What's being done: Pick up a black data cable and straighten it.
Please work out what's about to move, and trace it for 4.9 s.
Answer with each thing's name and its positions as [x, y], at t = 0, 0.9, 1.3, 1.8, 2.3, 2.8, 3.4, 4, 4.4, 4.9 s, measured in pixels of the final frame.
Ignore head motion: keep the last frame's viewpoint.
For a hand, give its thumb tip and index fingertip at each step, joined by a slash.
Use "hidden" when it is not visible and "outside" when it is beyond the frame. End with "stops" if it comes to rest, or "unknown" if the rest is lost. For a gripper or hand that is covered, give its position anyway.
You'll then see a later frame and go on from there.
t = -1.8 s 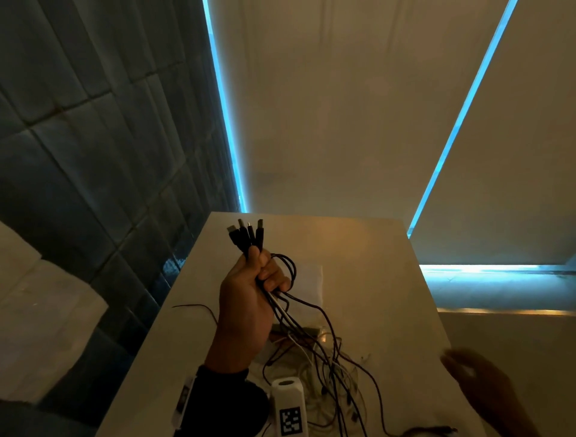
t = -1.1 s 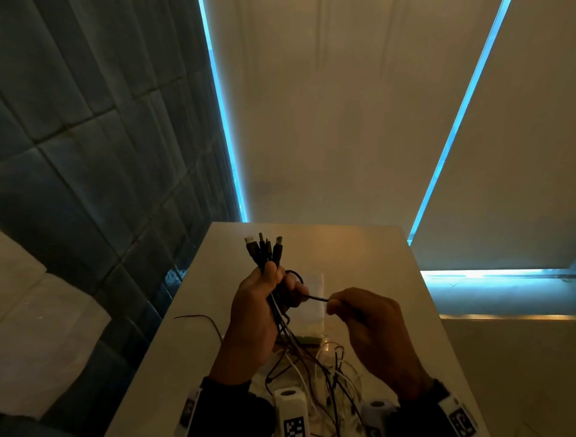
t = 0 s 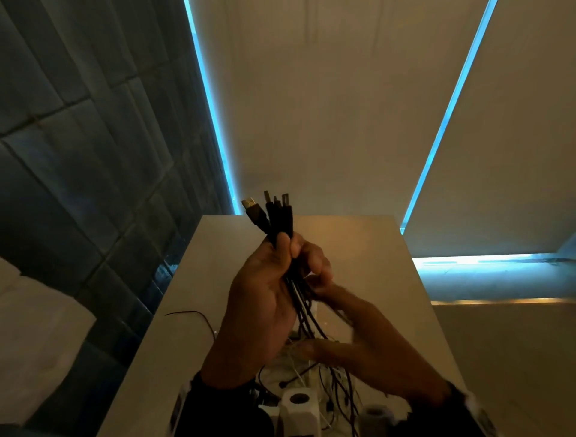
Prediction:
bundle of black data cables: hidden [254, 303] [248, 318] [246, 321] [249, 329] [247, 333] [268, 339] [281, 336] [252, 321] [247, 331]
single black data cable: [323, 376] [323, 376] [323, 376] [344, 376] [362, 376] [339, 360] [329, 326] [300, 323] [276, 301] [277, 317]

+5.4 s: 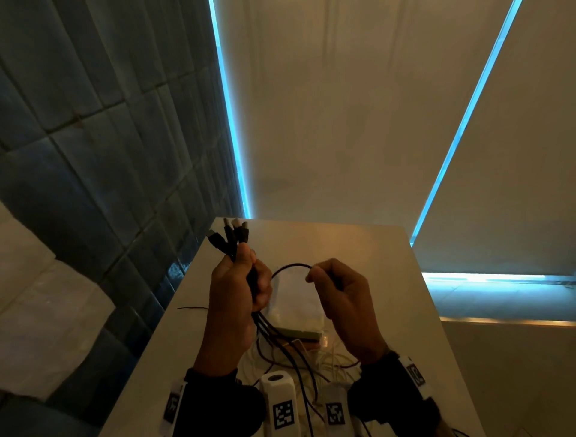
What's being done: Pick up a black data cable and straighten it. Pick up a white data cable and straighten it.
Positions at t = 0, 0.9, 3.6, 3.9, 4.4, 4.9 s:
bundle of black data cables: [264, 324] [269, 316] [355, 332] [340, 324] [336, 348] [326, 344]
single black data cable: [301, 265] [282, 298] hidden hidden hidden hidden
white data cable: [331, 368] [331, 368] [331, 368] [331, 368] [331, 368] [371, 353]
left hand: [244, 244]/[257, 265] [245, 243]/[257, 263] [334, 253]/[351, 274] [305, 242]/[314, 266] [302, 260]/[314, 279] [297, 258]/[308, 277]
right hand: [314, 268]/[309, 282] [290, 302]/[296, 324] [444, 374]/[429, 294] [351, 353]/[368, 380] [391, 396]/[408, 417] [408, 383]/[403, 384]

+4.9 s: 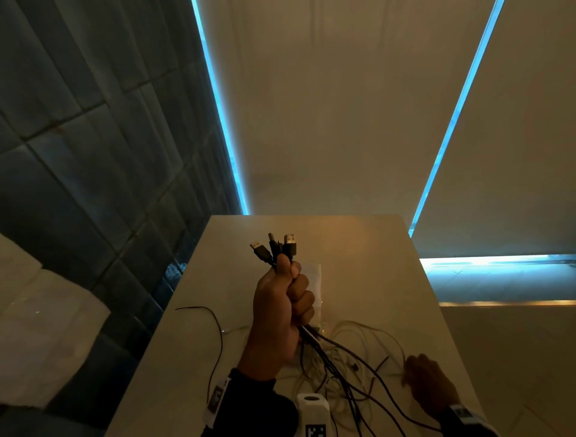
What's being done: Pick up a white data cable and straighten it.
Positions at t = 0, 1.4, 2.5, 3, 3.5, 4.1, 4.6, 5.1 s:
bundle of black data cables: [315, 342] [296, 330] [282, 323] [275, 325] [273, 321] [273, 326] [270, 326] [269, 328]
white data cable: [364, 347] [293, 281] [283, 313] [284, 325] [280, 276] [280, 320] [281, 326] [288, 273]
left hand: [283, 256]/[295, 275] [285, 252]/[297, 264] [260, 247]/[274, 275] [249, 245]/[262, 272] [252, 249]/[280, 267] [249, 247]/[262, 274] stops
right hand: [408, 373]/[403, 374] [309, 277]/[305, 291] [296, 314]/[302, 331] [303, 326]/[308, 343] [297, 281]/[299, 301] [295, 321]/[303, 333] [302, 329]/[308, 344] [312, 277]/[311, 293]

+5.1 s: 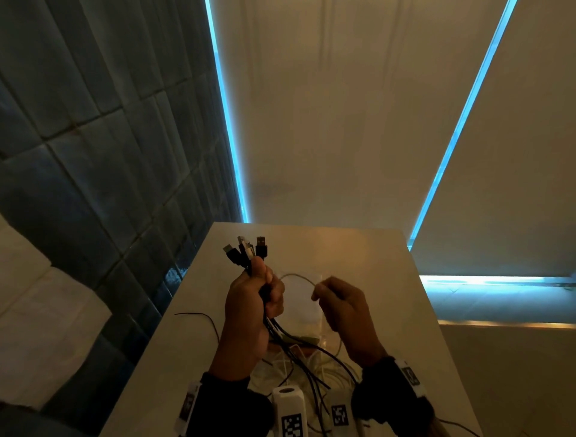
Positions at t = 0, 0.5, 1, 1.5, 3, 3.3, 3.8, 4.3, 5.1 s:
bundle of black data cables: [276, 333] [274, 319] [278, 328] [272, 326] [276, 327] [274, 329] [272, 326] [278, 322] [266, 322]
white data cable: [304, 278] [284, 304] [292, 321] [293, 327] [290, 309] [288, 315] [281, 275] [287, 302] [278, 289]
left hand: [258, 255]/[270, 279] [245, 254]/[262, 277] [257, 254]/[269, 282] [253, 250]/[263, 278] [256, 251]/[269, 278] [255, 251]/[267, 278] [254, 255]/[273, 269] [257, 249]/[269, 274] [246, 248]/[258, 274]
right hand: [318, 286]/[316, 302] [292, 307]/[297, 323] [297, 329]/[304, 342] [299, 334]/[307, 349] [299, 326]/[306, 340] [305, 327]/[311, 343] [290, 277]/[291, 300] [292, 308]/[296, 325] [307, 304]/[305, 317]

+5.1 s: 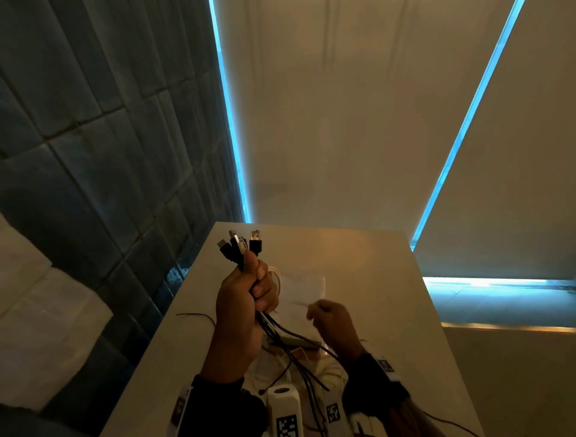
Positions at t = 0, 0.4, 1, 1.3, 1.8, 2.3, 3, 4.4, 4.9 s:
bundle of black data cables: [269, 328] [273, 324] [274, 327] [273, 329] [268, 328] [267, 323] [270, 326] [264, 313] [264, 322]
white data cable: [281, 293] [275, 279] [280, 283] [282, 284] [276, 287] [269, 275] [281, 282] [275, 270] [277, 276]
left hand: [249, 252]/[261, 278] [250, 255]/[272, 262] [248, 254]/[262, 279] [248, 255]/[263, 282] [246, 252]/[258, 280] [245, 256]/[266, 268] [246, 256]/[259, 280] [235, 250]/[250, 273] [239, 253]/[253, 277]
right hand: [309, 307]/[308, 321] [287, 283]/[288, 302] [290, 315]/[295, 330] [292, 328]/[300, 339] [302, 333]/[307, 349] [284, 281]/[285, 299] [290, 326]/[295, 337] [282, 302]/[285, 318] [291, 327]/[295, 339]

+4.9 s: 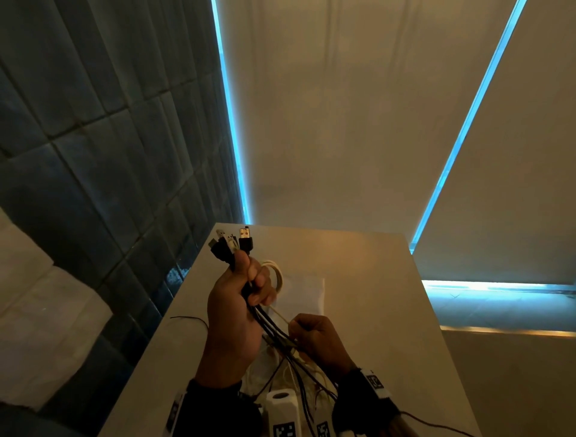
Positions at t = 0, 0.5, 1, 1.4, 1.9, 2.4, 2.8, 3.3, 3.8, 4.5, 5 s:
white data cable: [277, 277] [273, 282] [268, 276] [284, 271] [278, 274] [277, 270] [264, 277] [276, 275] [273, 276] [261, 285] [283, 278]
right hand: [290, 328]/[294, 340] [305, 306]/[303, 318] [281, 281]/[282, 301] [285, 299]/[289, 320] [288, 327]/[296, 344] [304, 267]/[299, 282] [278, 289]/[281, 308] [288, 317]/[291, 332] [292, 334]/[295, 347] [271, 295]/[275, 310] [282, 315]/[291, 331]

